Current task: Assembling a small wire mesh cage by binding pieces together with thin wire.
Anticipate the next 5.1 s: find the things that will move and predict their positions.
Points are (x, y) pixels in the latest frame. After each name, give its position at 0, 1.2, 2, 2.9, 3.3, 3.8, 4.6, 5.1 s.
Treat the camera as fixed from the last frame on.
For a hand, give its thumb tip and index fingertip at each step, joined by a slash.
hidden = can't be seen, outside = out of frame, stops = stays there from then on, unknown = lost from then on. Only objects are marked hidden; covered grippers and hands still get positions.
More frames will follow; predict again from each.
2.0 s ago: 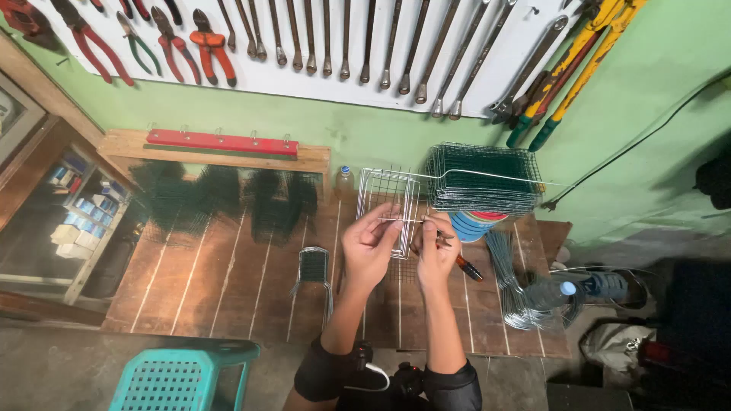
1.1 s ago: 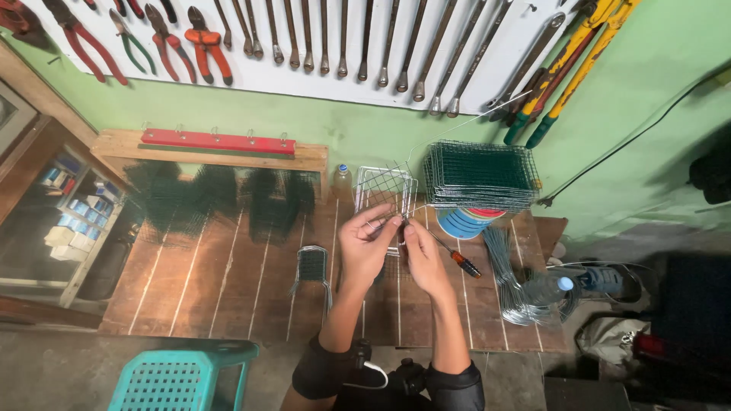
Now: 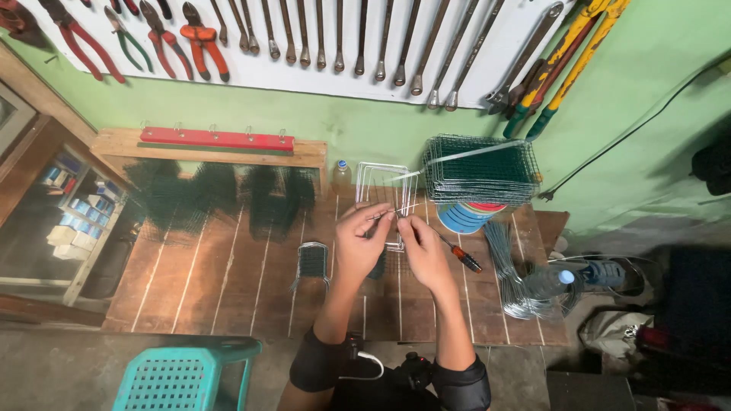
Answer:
red-handled pliers: (408, 226) (421, 232) (437, 227) (432, 232) (429, 233) (428, 227) (430, 226) (434, 206)
long bent silver wire: (411, 175) (423, 169) (438, 185) (434, 181) (438, 200) (440, 198) (428, 158) (414, 196)
small wire mesh piece: (385, 198) (391, 197) (397, 211) (396, 203) (400, 212) (404, 207) (397, 191) (381, 199)
left hand: (390, 215)/(389, 203) (399, 227)/(396, 209) (405, 233)/(409, 212) (409, 227)/(408, 212) (407, 225)/(407, 217) (411, 223)/(410, 215) (410, 218)/(400, 191) (372, 212)/(359, 190)
right hand: (401, 223)/(400, 231) (406, 227)/(410, 228) (418, 242)/(428, 221) (420, 230)/(430, 237) (416, 228)/(424, 233) (424, 223)/(427, 233) (417, 216)/(417, 210) (416, 205)/(418, 203)

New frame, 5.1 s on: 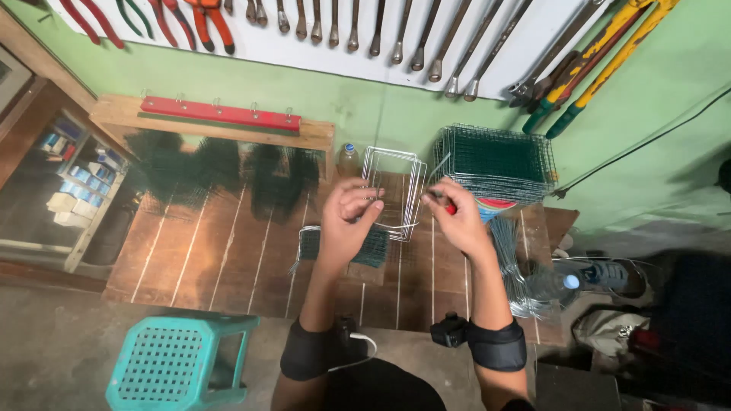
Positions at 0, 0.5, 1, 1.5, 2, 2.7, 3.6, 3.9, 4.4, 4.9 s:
red-handled pliers: (444, 203) (420, 213) (417, 208) (425, 213) (439, 221) (441, 233) (406, 230) (402, 225) (380, 225) (377, 228)
long bent silver wire: (424, 192) (383, 204) (389, 202) (400, 206) (417, 210) (418, 225) (382, 224) (380, 219) (385, 202) (385, 209)
small wire mesh piece: (388, 193) (375, 174) (380, 173) (387, 172) (399, 181) (392, 205) (365, 203) (362, 200) (367, 184) (369, 192)
left hand: (379, 205)/(366, 181) (376, 203)/(362, 177) (367, 206)/(365, 180) (378, 201)/(369, 177) (391, 238)/(375, 189) (383, 231)/(315, 187) (353, 231)/(342, 189) (354, 239)/(356, 217) (362, 220)/(363, 193) (360, 224)/(361, 198)
right hand: (425, 200)/(428, 198) (399, 202)/(402, 203) (401, 199)/(402, 212) (409, 203)/(409, 216) (426, 205)/(428, 220) (427, 218)/(428, 230) (391, 217)/(406, 239) (390, 213)/(394, 230) (377, 227)/(378, 223) (374, 228)/(372, 243)

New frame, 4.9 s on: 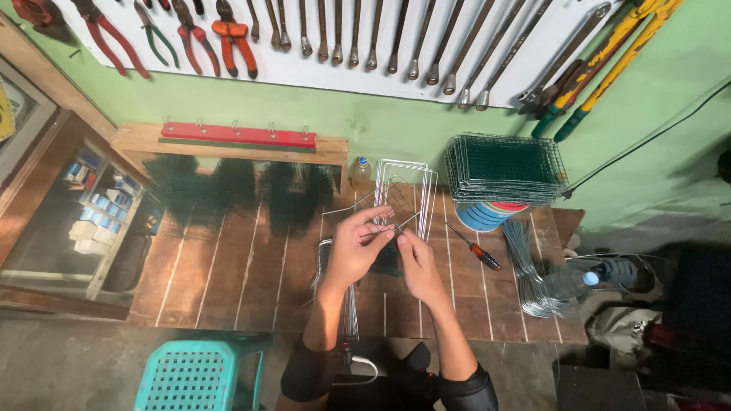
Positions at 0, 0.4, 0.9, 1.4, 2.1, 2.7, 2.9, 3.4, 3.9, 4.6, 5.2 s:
red-handled pliers: (403, 236) (396, 232) (422, 230) (419, 230) (410, 240) (392, 237) (411, 241) (442, 227) (439, 238) (427, 234) (430, 235)
long bent silver wire: (411, 218) (406, 213) (412, 219) (409, 227) (409, 228) (400, 217) (396, 217) (416, 215) (419, 226) (406, 222) (409, 225)
small wire mesh piece: (396, 202) (391, 204) (394, 202) (393, 208) (395, 208) (382, 207) (379, 201) (396, 192) stops
left hand: (390, 234)/(389, 209) (382, 229)/(388, 211) (389, 236)/(388, 204) (393, 243)/(394, 210) (391, 243)/(390, 212) (377, 231)/(380, 208) (372, 230)/(371, 203) (380, 229)/(379, 203) (392, 231)/(394, 203) (379, 213)/(380, 199) (390, 233)/(394, 203)
right hand: (401, 237)/(399, 252) (396, 232)/(393, 248) (403, 237)/(413, 224) (403, 241)/(415, 233) (398, 242)/(407, 240) (388, 238)/(397, 245) (392, 236)/(405, 238) (432, 211)/(431, 225) (431, 222)/(428, 234) (417, 219)/(414, 231) (421, 220)/(417, 230)

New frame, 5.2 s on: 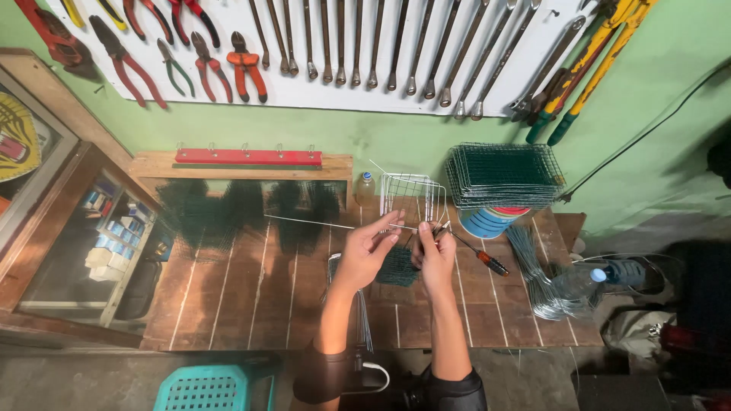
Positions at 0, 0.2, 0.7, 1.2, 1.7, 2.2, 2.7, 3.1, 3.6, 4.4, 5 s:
left hand: (396, 237)/(398, 210) (393, 234)/(395, 213) (392, 229)/(392, 214) (384, 228)/(388, 211) (384, 234)/(384, 216) (384, 232)/(382, 213) (404, 246)/(408, 219) (400, 242)/(401, 222) (398, 239)/(401, 220) (400, 243)/(400, 215) (399, 242)/(394, 216)
right hand: (425, 225)/(421, 235) (423, 226)/(421, 238) (418, 232)/(419, 242) (420, 234)/(418, 244) (414, 238)/(415, 253) (414, 236)/(422, 254) (425, 232)/(420, 242) (419, 236)/(414, 247) stops

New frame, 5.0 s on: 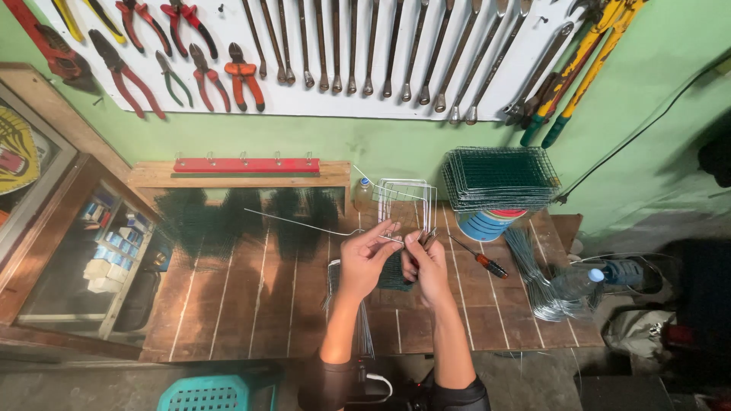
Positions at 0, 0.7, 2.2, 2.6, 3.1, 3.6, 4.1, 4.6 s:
red-handled pliers: (421, 245) (416, 249) (439, 258) (436, 260) (434, 257) stops
long bent silver wire: (403, 240) (399, 245) (375, 229) (374, 220) (367, 223) (361, 225) stops
small wire mesh piece: (397, 215) (396, 219) (356, 232) (355, 238) (355, 244) stops
left hand: (396, 245)/(390, 219) (391, 246)/(390, 224) (368, 235)/(350, 209) (366, 226)/(365, 227) (345, 225)/(353, 234) (340, 228)/(350, 233) (338, 227)/(345, 235) (327, 216)/(346, 232)
right hand: (411, 237)/(408, 248) (404, 245)/(405, 253) (429, 242)/(421, 246) (412, 255)/(411, 255) (411, 254)/(426, 266) (404, 254)/(409, 256) stops

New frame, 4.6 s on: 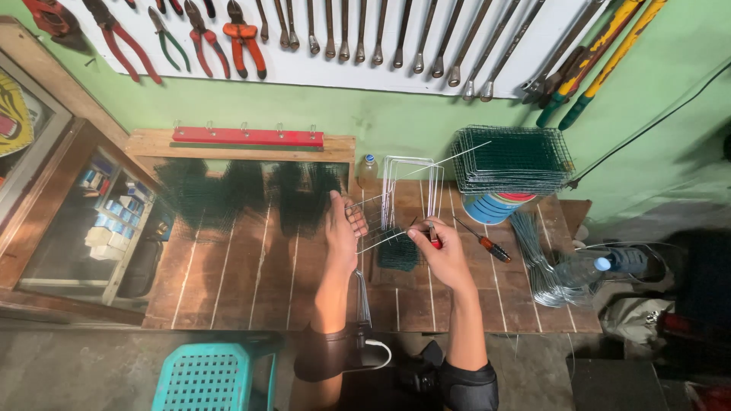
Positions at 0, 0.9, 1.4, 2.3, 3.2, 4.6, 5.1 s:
long bent silver wire: (363, 202) (374, 183) (378, 185) (380, 186) (378, 176) (383, 161) (387, 171)
small wire mesh piece: (353, 221) (386, 221) (388, 225) (390, 226) (393, 213) (398, 192) (385, 192)
left hand: (331, 192)/(350, 209) (393, 224)/(394, 197) (393, 231)/(391, 191) (395, 232)/(393, 193) (398, 233)/(400, 204) (399, 225)/(394, 196) (396, 218)/(390, 203)
right hand: (410, 233)/(411, 234) (424, 228)/(414, 223) (417, 237)/(415, 228) (418, 240)/(419, 233) (423, 229)/(426, 234) (418, 221)/(417, 222) (407, 227)/(407, 225)

